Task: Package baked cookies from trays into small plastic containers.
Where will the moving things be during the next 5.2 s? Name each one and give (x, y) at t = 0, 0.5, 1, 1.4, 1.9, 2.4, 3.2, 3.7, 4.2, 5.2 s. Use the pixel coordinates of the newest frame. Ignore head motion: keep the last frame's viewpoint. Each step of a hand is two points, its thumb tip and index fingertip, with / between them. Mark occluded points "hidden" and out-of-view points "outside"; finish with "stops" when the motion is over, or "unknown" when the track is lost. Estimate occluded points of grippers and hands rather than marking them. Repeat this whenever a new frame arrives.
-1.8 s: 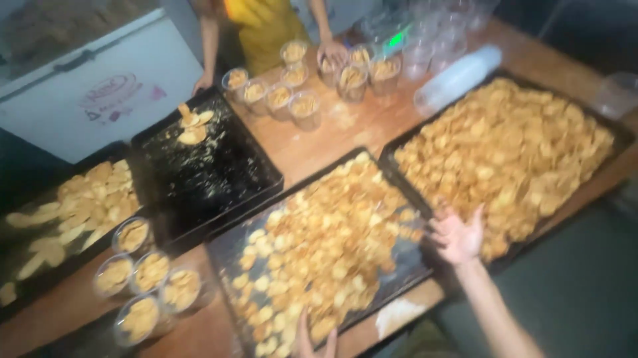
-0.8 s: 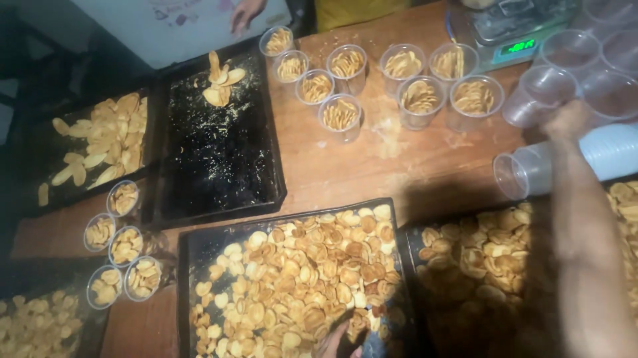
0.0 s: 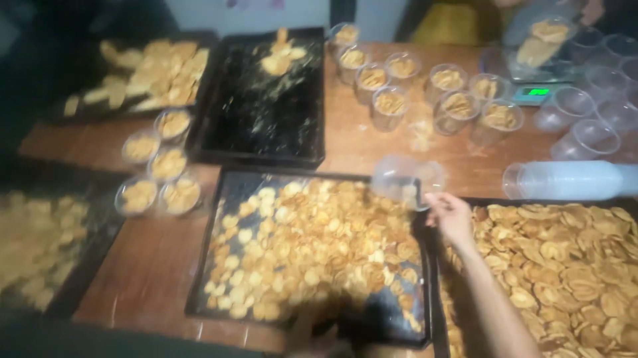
clear plastic cup: (407, 183) (190, 294) (161, 273) stops
handful of golden cookies: hidden hidden hidden hidden hidden hidden (335, 240) (156, 255) (148, 268) hidden
small golden cookie: hidden hidden hidden hidden hidden hidden (218, 238) (74, 267) (94, 266) hidden
left hand: (334, 322)/(321, 297) (178, 311)/(166, 292) (158, 295)/(141, 277) (222, 256)/(216, 232) (358, 231)/(364, 216) (375, 219)/(382, 211) (220, 247)/(217, 237) (70, 277)/(66, 272) (89, 272)/(89, 262) (215, 281)/(220, 271)
right hand: (430, 198)/(427, 201) (183, 341)/(167, 328) (332, 314)/(276, 285) (366, 309)/(349, 295) (361, 249)/(384, 240) (363, 247)/(369, 239) (330, 237)/(341, 230) (150, 254)/(156, 243) (148, 275)/(144, 267) (295, 301)/(303, 296)

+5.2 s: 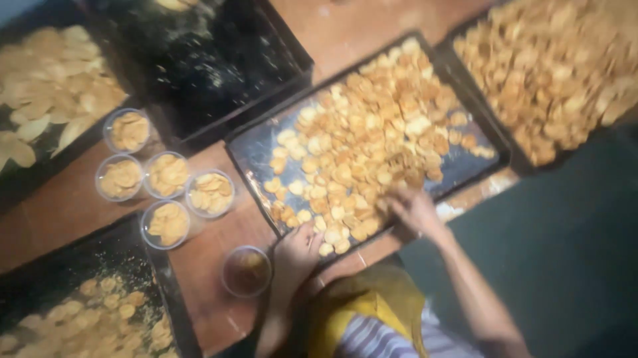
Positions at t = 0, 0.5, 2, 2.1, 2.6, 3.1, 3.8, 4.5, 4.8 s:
handful of browned cookies: hidden hidden (345, 113) (328, 143) (232, 287) hidden hidden hidden hidden
small golden cookie: hidden hidden (312, 237) (299, 249) (223, 321) hidden hidden hidden hidden
left hand: (320, 232)/(314, 223) (374, 169)/(366, 164) (311, 232)/(307, 225) (298, 246)/(294, 234) (218, 327)/(211, 317) (267, 279)/(264, 265) (337, 179)/(338, 166) (322, 231)/(315, 220) (288, 214)/(279, 203)
right hand: (389, 201)/(390, 193) (411, 113)/(409, 80) (349, 125)/(340, 109) (332, 152)/(320, 136) (250, 284)/(228, 279) (340, 240)/(337, 229) (355, 171)/(354, 164) (349, 148)/(345, 133) (341, 140)/(339, 134)

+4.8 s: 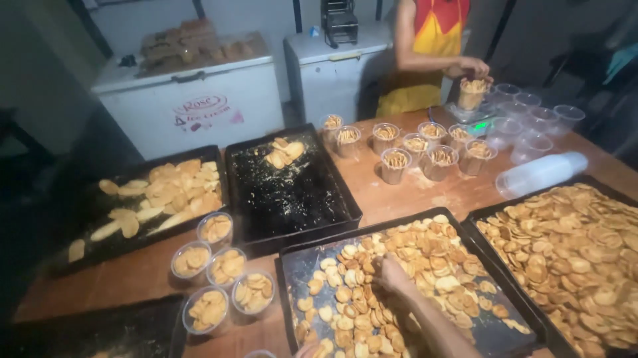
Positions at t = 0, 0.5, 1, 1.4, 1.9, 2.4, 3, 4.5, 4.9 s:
handful of golden cookies: (378, 265) (358, 285) outside hidden hidden hidden hidden hidden hidden
handful of golden cookies: hidden hidden hidden hidden hidden hidden hidden (330, 326) outside
small pale cookie: hidden hidden hidden hidden hidden hidden (352, 256) outside outside
left hand: (316, 330)/(310, 315) outside outside outside outside (325, 335)/(318, 333) (359, 256)/(344, 261) outside outside
right hand: (376, 273)/(375, 268) (350, 293)/(355, 286) outside/(250, 356) outside/(309, 351) outside (419, 281)/(418, 265) (397, 263)/(387, 240) (328, 347)/(327, 315) outside

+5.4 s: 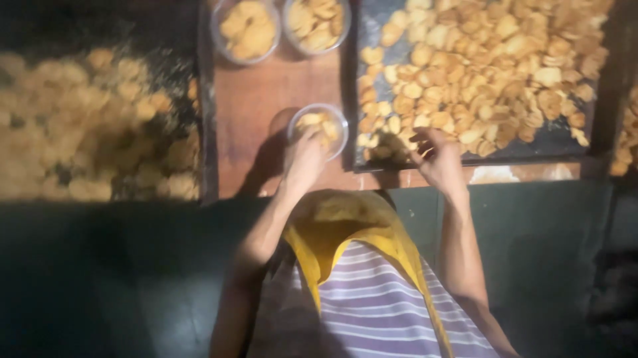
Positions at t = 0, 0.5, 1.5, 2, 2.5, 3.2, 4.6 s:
handful of golden cookies: hidden hidden hidden (555, 11) (479, 99) (311, 134) hidden
left hand: (324, 148)/(327, 134) (424, 136)/(423, 119) (491, 116)/(485, 100) (486, 126)/(480, 108) (426, 109)/(426, 100) (302, 155)/(287, 124) (322, 140)/(316, 124)
right hand: (408, 152)/(415, 131) (467, 142)/(475, 122) outside (542, 30)/(563, 3) (478, 120)/(492, 79) (324, 156)/(321, 121) (384, 152)/(386, 131)

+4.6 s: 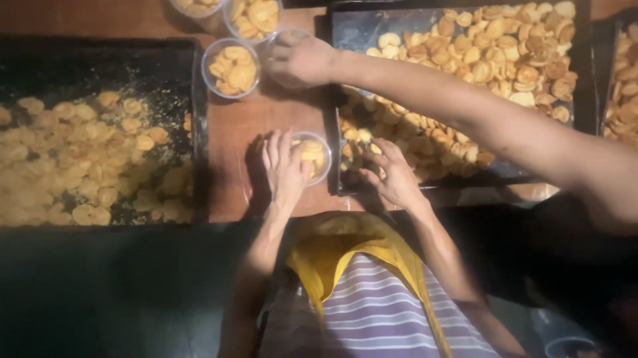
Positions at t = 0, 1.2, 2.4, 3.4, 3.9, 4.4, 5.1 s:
small stack of golden cookies: hidden hidden hidden hidden (511, 43) (393, 119) hidden
small golden cookie: hidden hidden hidden hidden hidden (345, 179) (294, 155)
left hand: (306, 164)/(300, 150) (314, 185)/(303, 163) (404, 152)/(396, 117) (511, 25)/(500, 20) (461, 99)/(457, 91) (349, 182)/(343, 176) (292, 167)/(287, 151)
right hand: (364, 174)/(364, 154) (345, 181)/(349, 165) (511, 137)/(477, 124) (486, 35)/(491, 11) (507, 48)/(509, 38) (392, 128)/(394, 114) (347, 173)/(352, 163)

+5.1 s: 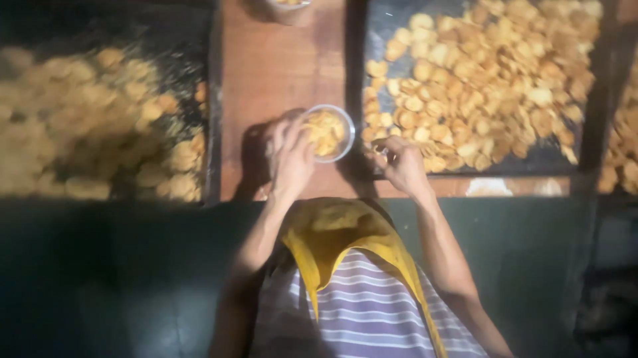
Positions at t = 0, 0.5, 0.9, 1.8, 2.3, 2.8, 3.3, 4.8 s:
left hand: (314, 146)/(310, 129) (329, 148)/(321, 132) (325, 150)/(317, 145) (312, 154)/(305, 143) (285, 156)/(278, 146) (323, 151)/(317, 138) (334, 144)/(327, 139) (336, 165)/(331, 152)
right hand: (369, 156)/(374, 146) (402, 136)/(400, 117) (344, 160)/(346, 143) (391, 72)/(390, 48) (379, 71)/(377, 61) (335, 145)/(332, 133) (340, 132)/(339, 117) (342, 173)/(345, 148)

